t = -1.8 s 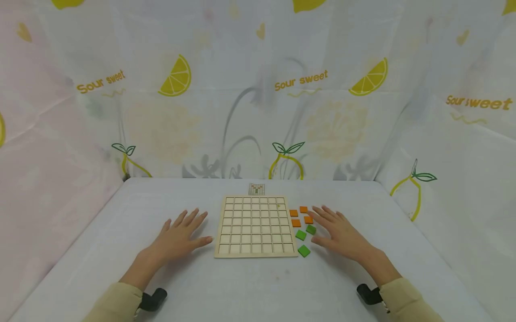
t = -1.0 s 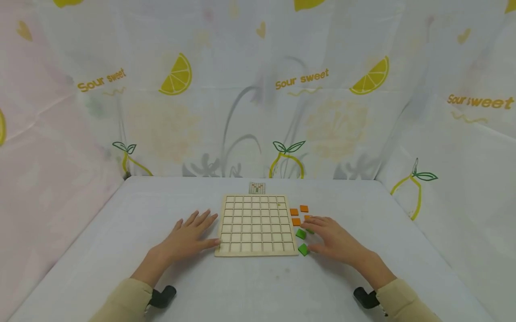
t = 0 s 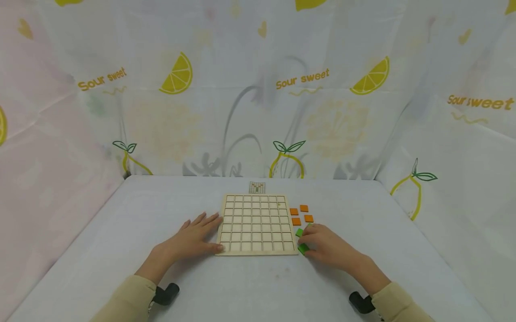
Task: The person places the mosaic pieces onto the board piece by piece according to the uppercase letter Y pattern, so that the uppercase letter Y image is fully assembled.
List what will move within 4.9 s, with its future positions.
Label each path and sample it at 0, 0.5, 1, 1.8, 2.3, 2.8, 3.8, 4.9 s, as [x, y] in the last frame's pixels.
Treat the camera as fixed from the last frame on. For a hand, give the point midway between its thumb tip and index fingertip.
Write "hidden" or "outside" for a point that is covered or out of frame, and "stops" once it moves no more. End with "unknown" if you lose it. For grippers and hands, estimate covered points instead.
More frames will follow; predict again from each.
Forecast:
green square mosaic tile: [303, 249] [303, 248] [303, 248] [300, 241] [297, 236] [290, 233] [270, 232] [259, 236]
right hand: [297, 253] [298, 253] [298, 253] [295, 245] [290, 241] [284, 237] [263, 235] [253, 239]

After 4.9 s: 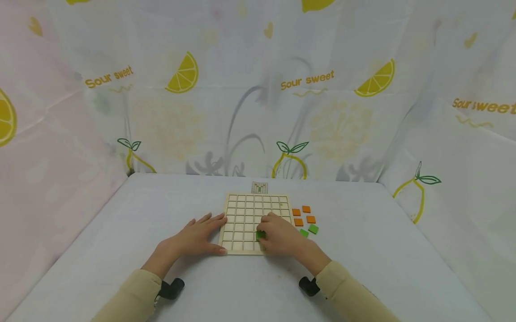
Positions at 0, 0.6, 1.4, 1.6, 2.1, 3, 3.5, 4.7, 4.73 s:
right hand: [255, 238] [255, 239] [263, 235] [266, 234] [274, 233] [290, 235] [294, 236] [300, 237] [300, 237]

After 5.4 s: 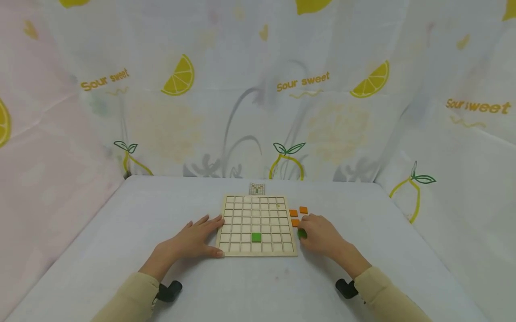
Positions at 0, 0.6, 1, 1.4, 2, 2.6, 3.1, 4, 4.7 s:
green square mosaic tile: [302, 233] [297, 231] [293, 230] [288, 230] [280, 229] [271, 227] [267, 227] [260, 227] [257, 228]
right hand: [298, 237] [293, 235] [287, 233] [283, 232] [273, 231] [264, 231] [260, 230] [254, 230] [252, 230]

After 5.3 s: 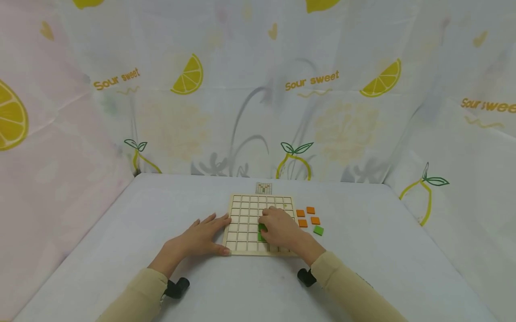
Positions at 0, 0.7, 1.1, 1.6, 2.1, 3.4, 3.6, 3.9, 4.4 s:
right hand: [257, 230] [261, 230] [266, 232] [271, 234] [278, 233] [292, 228] [294, 227] [296, 226] [299, 226]

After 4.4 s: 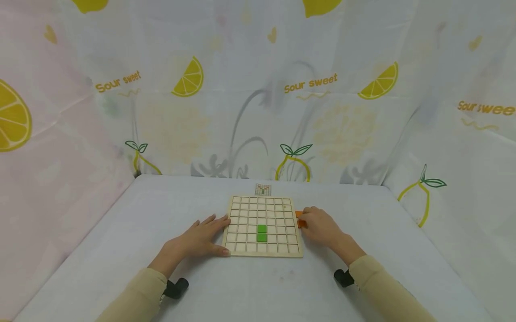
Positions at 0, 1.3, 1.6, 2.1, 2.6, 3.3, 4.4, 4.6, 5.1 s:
orange square mosaic tile: [302, 224] [301, 225] [302, 224] [301, 224] [298, 222] [295, 222] [283, 220] [280, 219] [274, 221]
right hand: [298, 226] [296, 226] [297, 227] [296, 226] [292, 225] [289, 224] [276, 223] [275, 223] [269, 223]

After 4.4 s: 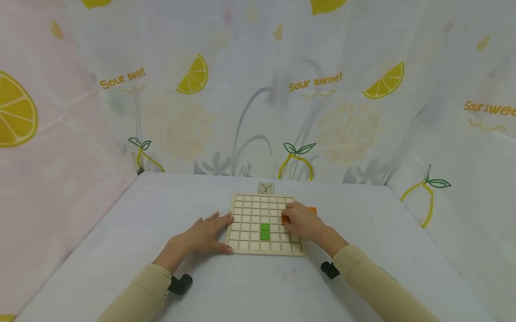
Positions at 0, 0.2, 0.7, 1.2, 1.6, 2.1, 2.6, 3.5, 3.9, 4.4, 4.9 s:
orange square mosaic tile: [286, 219] [284, 217] [278, 219] [274, 218] [270, 218] [269, 218] [266, 216] [263, 215] [261, 213] [257, 209] [255, 206]
right hand: [279, 222] [278, 221] [272, 222] [268, 221] [266, 221] [264, 220] [261, 219] [258, 218] [255, 215] [252, 212] [250, 209]

